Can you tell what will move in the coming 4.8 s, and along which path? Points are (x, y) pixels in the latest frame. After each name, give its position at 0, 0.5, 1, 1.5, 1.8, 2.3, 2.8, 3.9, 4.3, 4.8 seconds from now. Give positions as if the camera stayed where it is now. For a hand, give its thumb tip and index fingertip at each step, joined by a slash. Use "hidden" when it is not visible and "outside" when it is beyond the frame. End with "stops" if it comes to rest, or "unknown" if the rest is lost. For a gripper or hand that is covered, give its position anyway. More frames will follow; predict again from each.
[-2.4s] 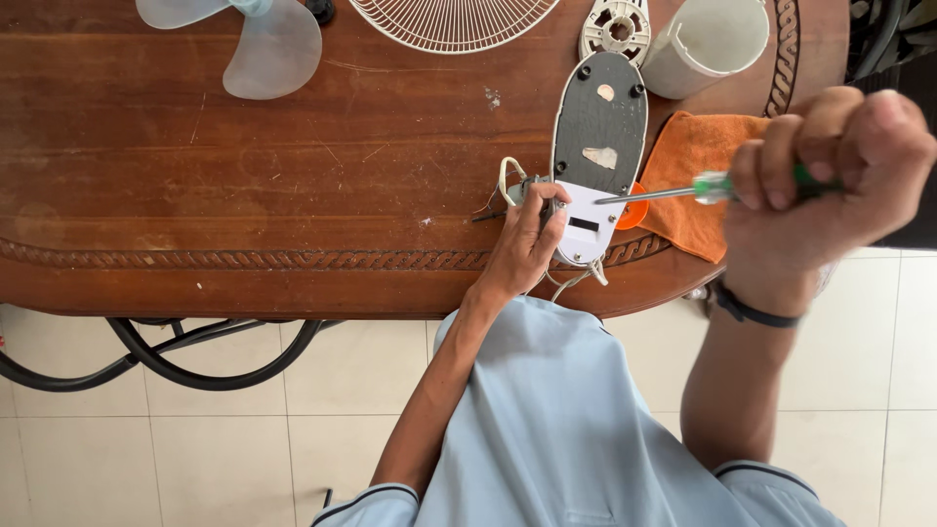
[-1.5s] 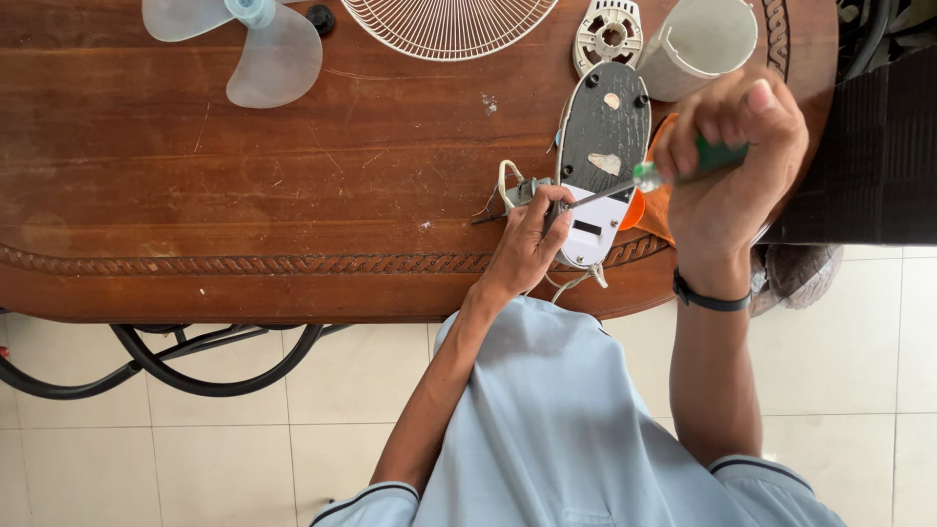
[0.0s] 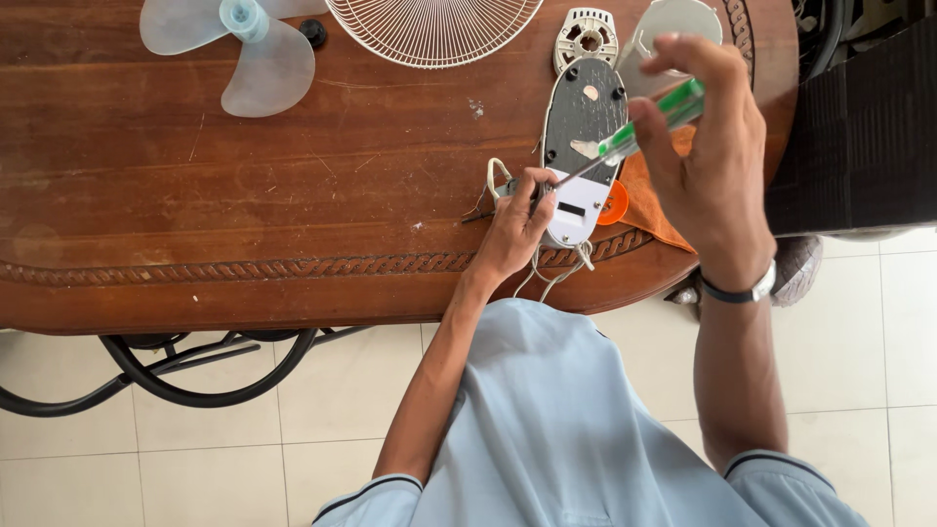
left hand: (552, 194)/(553, 187) (547, 191)/(550, 185) (549, 192)/(552, 185) (555, 197)/(559, 192) (540, 193)/(548, 188) (532, 197)/(539, 191) (540, 203)/(547, 193) (536, 195)/(546, 189) (528, 194)/(542, 191) (524, 189)/(547, 188)
right hand: (629, 104)/(665, 66) (632, 94)/(641, 69) (630, 95)/(654, 69) (623, 95)/(646, 72) (622, 95)/(645, 74) (649, 82)/(663, 58) (643, 91)/(665, 71) (656, 105)/(671, 67) (648, 124)/(668, 94) (646, 122)/(664, 79)

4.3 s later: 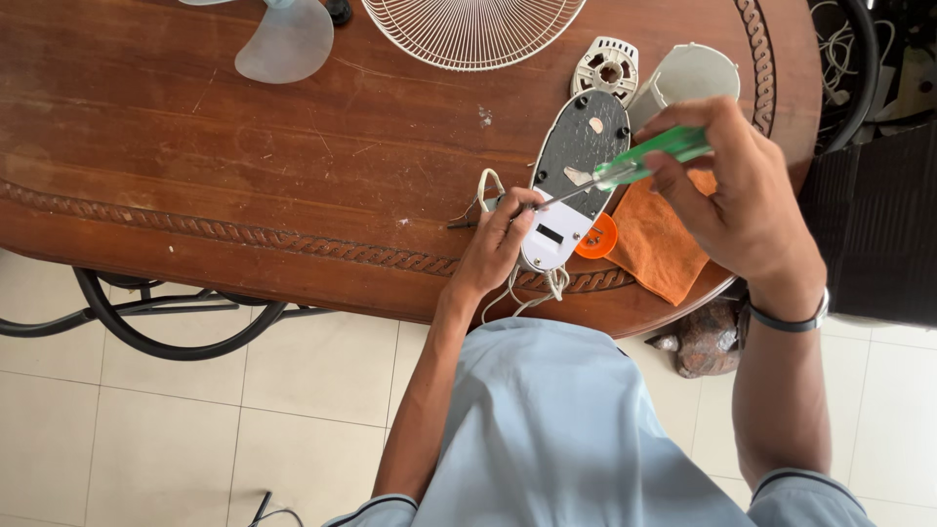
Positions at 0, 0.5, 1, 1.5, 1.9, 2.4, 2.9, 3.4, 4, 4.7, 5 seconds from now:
green-handled screwdriver: (624, 168) (628, 171) (632, 170) (642, 177) (639, 180) (637, 173) (638, 175) (633, 172) (633, 166) (642, 179) (643, 174)
right hand: (654, 162)/(677, 137) (652, 159)/(675, 123) (669, 162)/(675, 131) (657, 165)/(695, 144) (659, 158)/(706, 142) (679, 145)/(700, 129) (666, 150)/(700, 133) (644, 143)/(684, 122) (672, 132)/(702, 127) (677, 156)/(696, 126) (663, 147)/(696, 134)

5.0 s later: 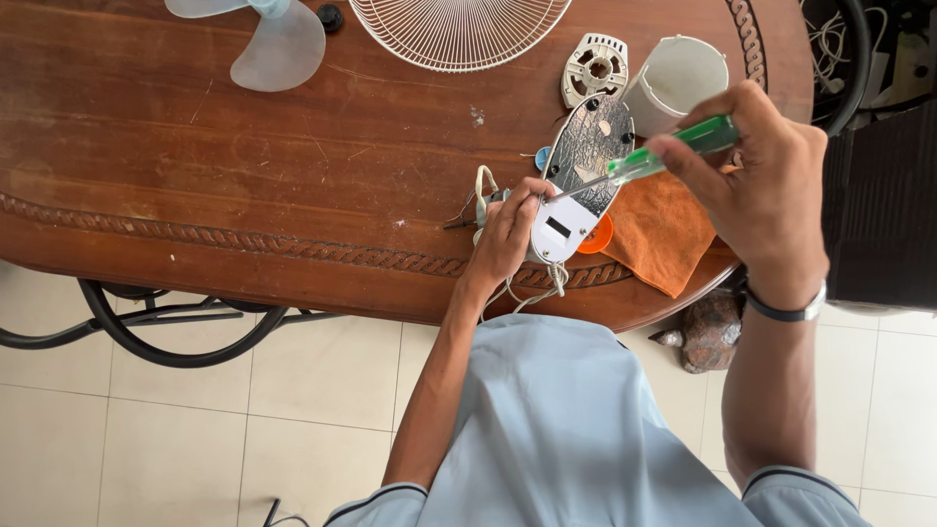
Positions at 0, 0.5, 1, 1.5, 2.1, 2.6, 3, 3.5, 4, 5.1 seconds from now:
green-handled screwdriver: (638, 164) (632, 173) (636, 179) (717, 187) (644, 230) (634, 242) stops
fan base with stand and motor: (583, 179) (582, 176) (577, 176) (578, 175) (571, 169) (523, 164) (510, 131) (509, 148) (534, 208) (526, 302)
left hand: (529, 194)/(550, 197) (528, 192)/(549, 196) (524, 190)/(546, 192) (547, 200)/(552, 187) (535, 196)/(543, 175) (495, 194)/(485, 167) (478, 161)/(479, 128) (473, 174)/(476, 135) (477, 232)/(495, 207) (464, 242)/(469, 238)
right hand: (657, 135)/(689, 121) (642, 159)/(664, 141) (653, 181)/(685, 157) (767, 176)/(759, 203) (635, 257)/(657, 262) (584, 209)/(549, 198) (548, 190)/(531, 168) (510, 184)/(531, 169) (499, 260)/(565, 233) (523, 309)/(555, 290)

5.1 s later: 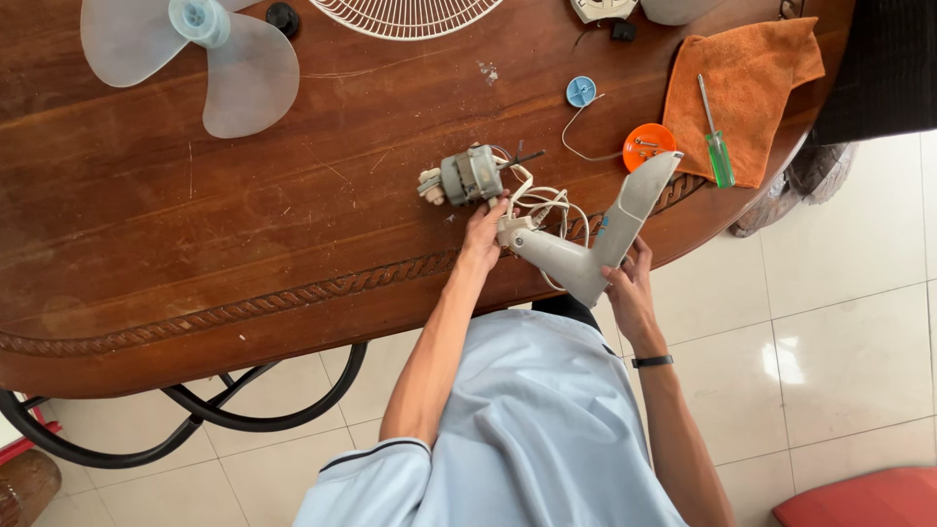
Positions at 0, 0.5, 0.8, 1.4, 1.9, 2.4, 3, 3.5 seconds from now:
fan base with stand and motor: (600, 249) (588, 251) (589, 266) (579, 283) (571, 285) (569, 274) (545, 282) (541, 270)
bundled white power cord: (553, 215) (553, 215) (553, 215) (553, 215) (532, 239) (592, 192) (663, 253) (636, 255)
left hand: (506, 200)/(509, 192) (478, 201)/(493, 195) (467, 211)/(485, 208) (485, 240)/(485, 233) (482, 237)/(467, 233) (469, 231)/(466, 224) (458, 223)/(454, 216) (453, 213)/(447, 210)
right hand: (606, 267)/(632, 228) (601, 254)/(593, 235) (595, 269)/(595, 247) (583, 302)/(598, 300) (543, 219)/(530, 200) (610, 178)/(616, 170) (681, 246)/(677, 246) (646, 263)/(652, 244)

